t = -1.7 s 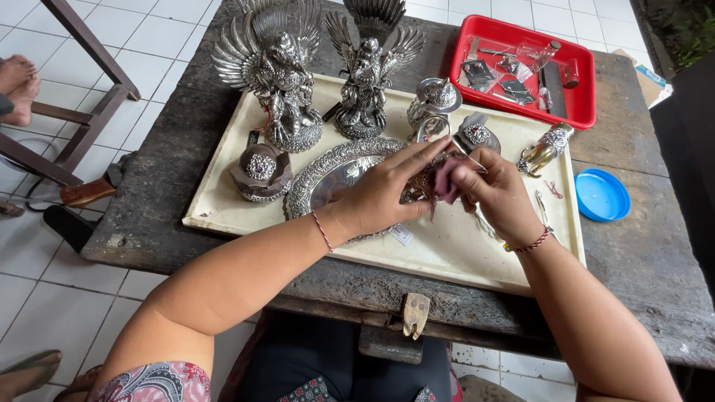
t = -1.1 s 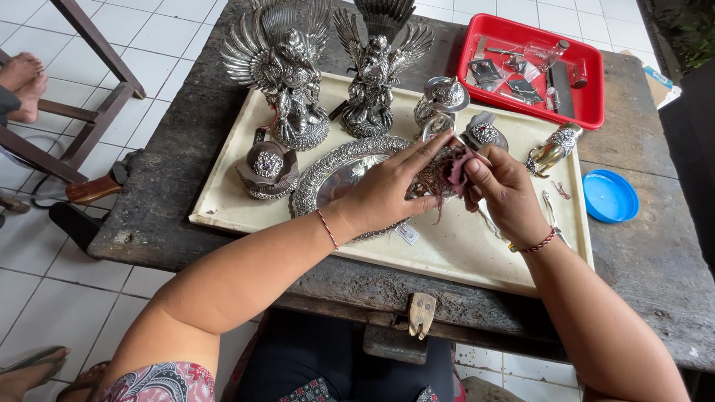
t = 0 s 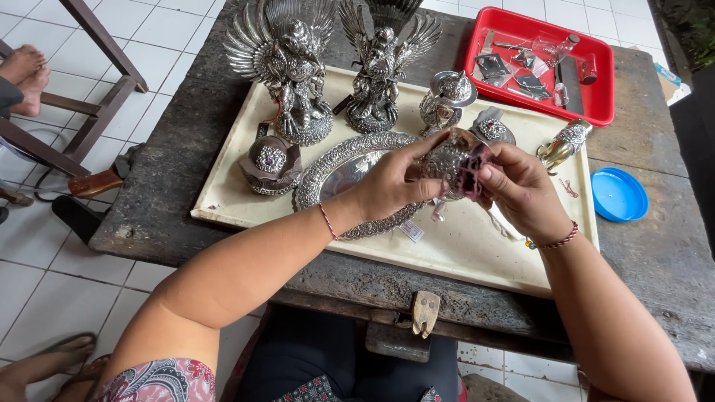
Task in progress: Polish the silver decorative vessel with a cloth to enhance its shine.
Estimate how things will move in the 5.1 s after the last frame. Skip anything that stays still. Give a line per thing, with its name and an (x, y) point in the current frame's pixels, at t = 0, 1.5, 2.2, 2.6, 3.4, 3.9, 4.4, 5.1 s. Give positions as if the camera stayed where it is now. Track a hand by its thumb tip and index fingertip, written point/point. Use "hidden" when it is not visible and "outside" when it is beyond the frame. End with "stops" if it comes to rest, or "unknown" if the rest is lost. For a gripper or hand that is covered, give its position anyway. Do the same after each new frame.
maroon polishing cloth: (471, 174) (453, 185) (466, 172) (463, 173) (457, 174) (456, 176) (445, 182) (461, 171)
left hand: (452, 194)/(458, 132) (453, 200)/(450, 145) (450, 184)/(447, 131) (451, 191)/(449, 131) (447, 195)/(445, 136) (446, 197)/(455, 147) (441, 192)/(455, 144) (442, 188)/(452, 139)
right hand: (477, 167)/(474, 170) (453, 175)/(479, 186) (473, 158)/(480, 183) (477, 158)/(471, 180) (469, 165)/(468, 178) (466, 166)/(467, 174) (450, 174)/(458, 171) (473, 159)/(468, 176)

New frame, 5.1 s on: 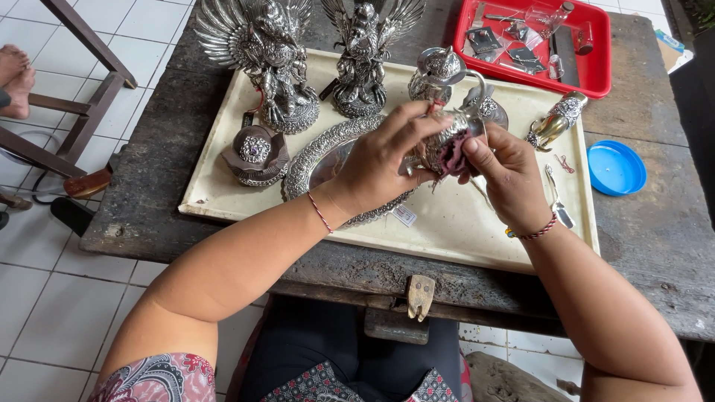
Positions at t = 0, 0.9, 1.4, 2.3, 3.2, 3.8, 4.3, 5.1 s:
maroon polishing cloth: (454, 154) (458, 156) (470, 150) (468, 144) (458, 149) (431, 175) (426, 174) (437, 166)
left hand: (434, 173)/(442, 121) (448, 188)/(453, 116) (448, 179)/(445, 100) (430, 154)/(433, 114) (442, 183)/(442, 102) (435, 182)/(433, 111) (435, 183)/(435, 114) (444, 180)/(444, 105)
right hand: (465, 141)/(461, 159) (474, 143)/(479, 165) (481, 136)/(482, 150) (482, 131)/(481, 127) (470, 134)/(466, 142) (438, 173)/(468, 118) (436, 172)/(451, 123) (444, 168)/(460, 123)

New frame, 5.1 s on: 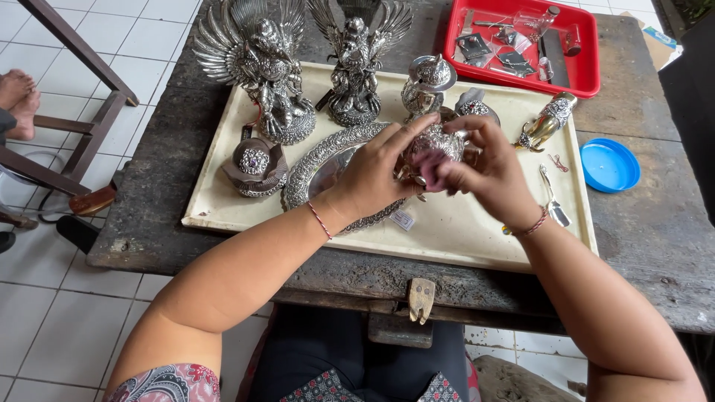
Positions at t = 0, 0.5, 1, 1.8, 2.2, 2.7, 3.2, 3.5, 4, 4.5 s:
maroon polishing cloth: (430, 170) (435, 169) (424, 173) (426, 180) (425, 183) (428, 185) (429, 180) (429, 179) (428, 180) (452, 155)
left hand: (438, 183)/(434, 110) (432, 194)/(444, 117) (434, 192)/(443, 120) (436, 186)/(438, 113) (438, 187)/(438, 115) (430, 188)/(437, 120) (429, 185)/(440, 123) (428, 189)/(442, 126) (428, 184)/(443, 125) (436, 185)/(440, 111)
right hand: (437, 171)/(451, 128) (446, 164)/(474, 129) (436, 176)/(468, 138) (433, 178)/(458, 137) (433, 182)/(459, 134) (435, 179)/(464, 138) (439, 172)/(468, 150) (438, 177)/(477, 141) (440, 178)/(464, 152) (462, 146)/(457, 152)

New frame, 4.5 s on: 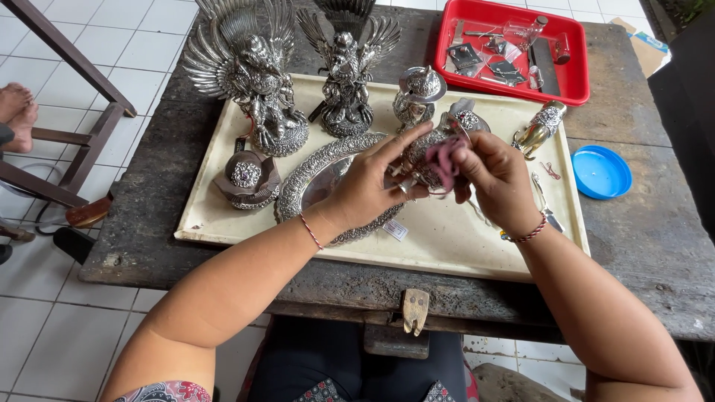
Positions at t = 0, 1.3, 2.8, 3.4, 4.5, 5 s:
maroon polishing cloth: (445, 161) (444, 178) (438, 178) (447, 173) (437, 177) (438, 172)
left hand: (429, 191)/(431, 119) (403, 152)/(413, 127) (429, 178)/(426, 120) (435, 201)/(439, 137) (431, 195)/(439, 132) (435, 192)/(433, 129)
right hand: (455, 152)/(450, 158) (442, 175)/(448, 170) (431, 173)/(444, 175) (449, 156)/(456, 175) (443, 163)/(445, 166) (447, 157)/(455, 163)

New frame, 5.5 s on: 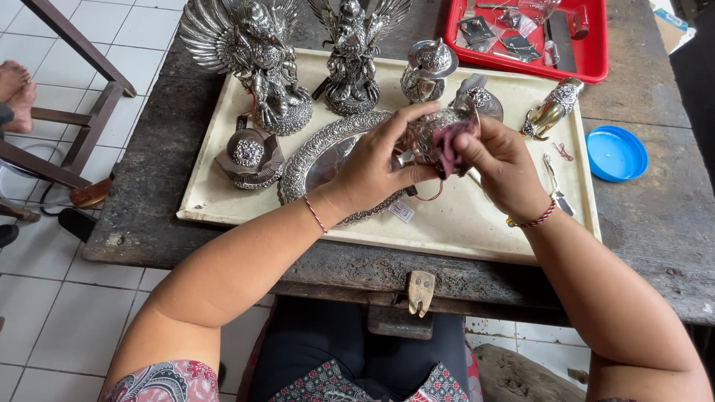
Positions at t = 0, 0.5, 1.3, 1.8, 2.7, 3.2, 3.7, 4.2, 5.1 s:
small embossed silver jug: (436, 135) (436, 134) (435, 148) (443, 149) (434, 154) (436, 138) (438, 140) (443, 137) (436, 134)
maroon polishing cloth: (449, 148) (452, 149) (444, 154) (445, 161) (456, 152) (457, 148) (450, 160) (443, 162) (436, 163)
left hand: (442, 175)/(437, 109) (441, 175)/(434, 106) (440, 180)/(444, 115) (435, 183)/(452, 128) (444, 187)/(444, 125) (439, 172)/(431, 101) (441, 175)/(433, 110) (436, 176)/(436, 110) (428, 154)/(433, 108)
right hand: (449, 134)/(451, 148) (453, 132)/(457, 144) (451, 140)/(463, 155) (455, 141)/(465, 157) (465, 131)/(477, 166) (460, 133)/(475, 161) (457, 146)/(466, 157) (440, 147)/(451, 161) (420, 163)/(443, 157)

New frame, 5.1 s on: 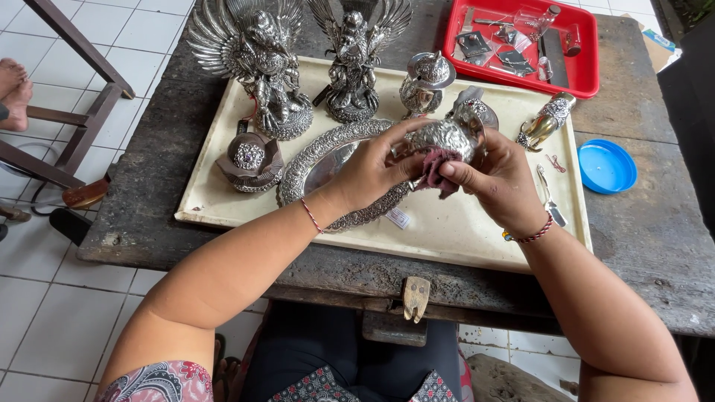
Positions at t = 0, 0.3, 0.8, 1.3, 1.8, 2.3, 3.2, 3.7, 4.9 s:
maroon polishing cloth: (439, 171) (439, 168) (441, 167) (445, 163) (454, 158) (442, 165) (425, 173) (430, 178) (448, 169)
left hand: (432, 162)/(436, 117) (427, 155)/(430, 122) (425, 155)/(427, 116) (433, 164)/(434, 117) (438, 176)/(433, 120) (435, 173)/(433, 122) (420, 154)/(426, 106) (425, 160)/(429, 120) (434, 177)/(430, 117)
right hand: (424, 170)/(446, 165) (426, 167)/(444, 153) (432, 165)/(447, 150) (451, 153)/(457, 160) (455, 149)/(465, 159) (452, 154)/(463, 161) (426, 177)/(471, 105) (431, 181)/(461, 113) (452, 157)/(454, 148)

